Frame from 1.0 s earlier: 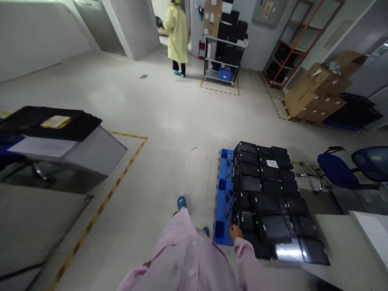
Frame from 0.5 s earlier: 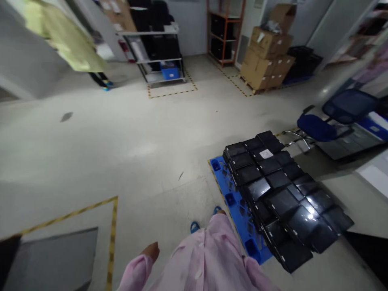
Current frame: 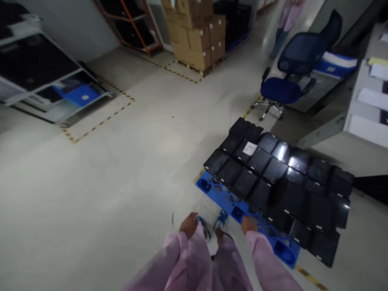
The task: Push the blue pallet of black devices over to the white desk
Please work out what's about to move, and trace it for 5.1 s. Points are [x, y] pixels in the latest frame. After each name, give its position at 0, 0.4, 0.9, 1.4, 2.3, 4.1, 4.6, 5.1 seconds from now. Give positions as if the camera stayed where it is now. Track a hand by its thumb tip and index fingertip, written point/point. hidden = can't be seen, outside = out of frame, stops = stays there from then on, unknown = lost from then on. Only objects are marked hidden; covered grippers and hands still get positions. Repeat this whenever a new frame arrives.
blue pallet stacked with black devices: [273, 194] [273, 182] [271, 180] [267, 183] [265, 179] hidden [265, 170] [264, 170]
left hand: [199, 213]/[201, 207] [213, 177]/[214, 171] [210, 179]/[212, 173] [211, 169]/[214, 169] [233, 142]/[237, 139] unknown
right hand: [240, 215]/[239, 215] [224, 188]/[227, 183] [222, 192]/[226, 186] [223, 180]/[226, 178] [246, 169]/[251, 171] unknown

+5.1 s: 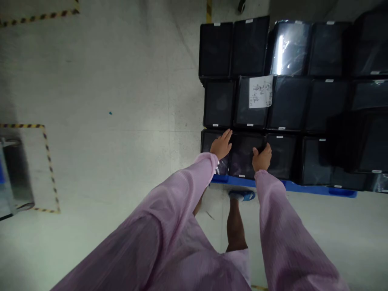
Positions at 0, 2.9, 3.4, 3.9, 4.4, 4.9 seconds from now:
blue pallet stacked with black devices: [294, 109] [298, 127] [314, 122] [304, 124] [327, 116] [328, 112]
left hand: [229, 144]/[231, 133] [324, 164]/[334, 145] [309, 158]/[318, 140] [322, 184]/[318, 168] [315, 186]/[311, 171] [329, 186]/[317, 172]

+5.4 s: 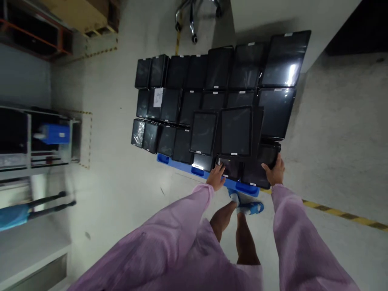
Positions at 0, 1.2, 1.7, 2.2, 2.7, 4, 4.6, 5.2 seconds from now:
blue pallet stacked with black devices: [209, 113] [205, 118] [212, 108] [208, 100] [206, 108] [199, 101] stops
left hand: [224, 177]/[224, 166] [227, 214]/[225, 204] [281, 126]/[276, 123] [278, 120]/[272, 123] [291, 125]/[287, 126] [240, 107]/[229, 106] [238, 103]/[229, 103] [238, 104]/[229, 102]
right hand: [262, 162]/[278, 153] [257, 166]/[268, 160] outside [334, 174]/[329, 176] [284, 101]/[289, 100] [268, 97]/[259, 100] stops

